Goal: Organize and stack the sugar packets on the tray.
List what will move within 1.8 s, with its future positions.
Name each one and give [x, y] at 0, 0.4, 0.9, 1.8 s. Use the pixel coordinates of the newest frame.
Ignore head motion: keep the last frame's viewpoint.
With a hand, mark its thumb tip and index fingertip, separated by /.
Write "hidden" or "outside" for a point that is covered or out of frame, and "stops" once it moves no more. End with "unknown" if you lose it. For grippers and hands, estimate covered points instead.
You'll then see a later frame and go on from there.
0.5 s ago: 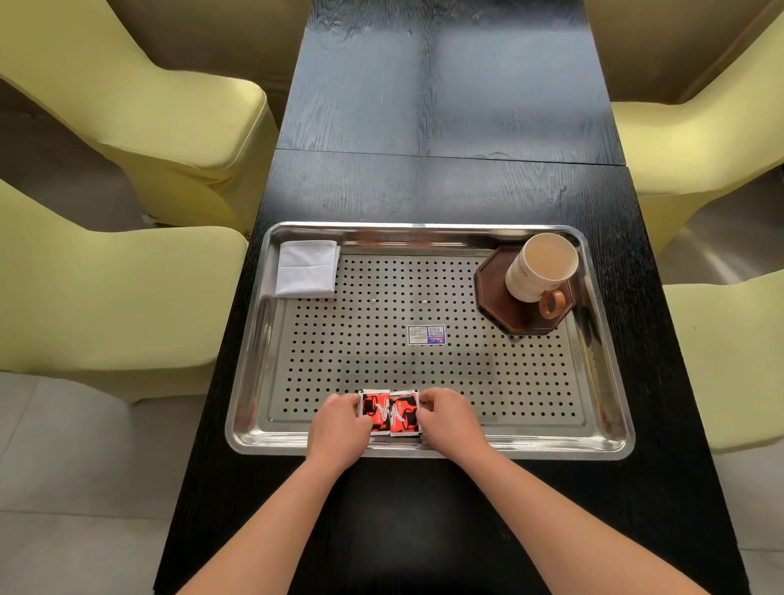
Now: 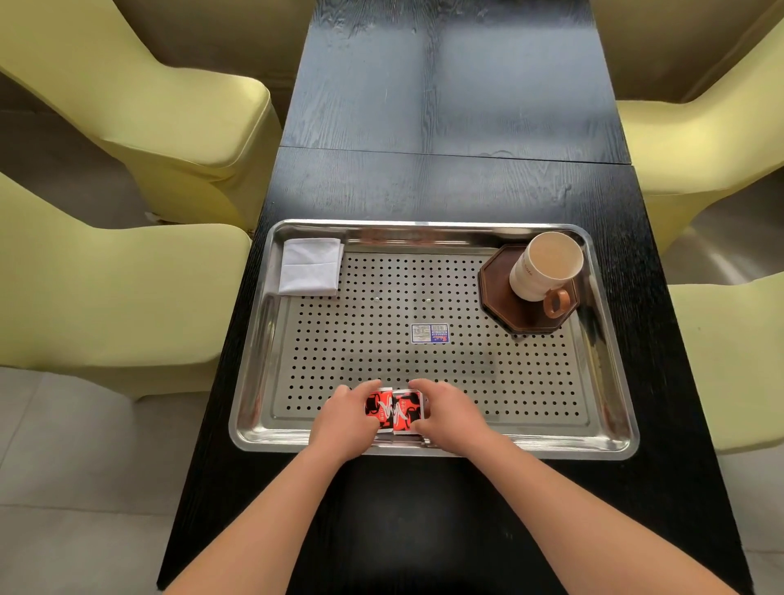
left hand: [368, 414]/[377, 375] [367, 409]/[376, 375] [366, 410]/[367, 380] [361, 417]/[369, 408]

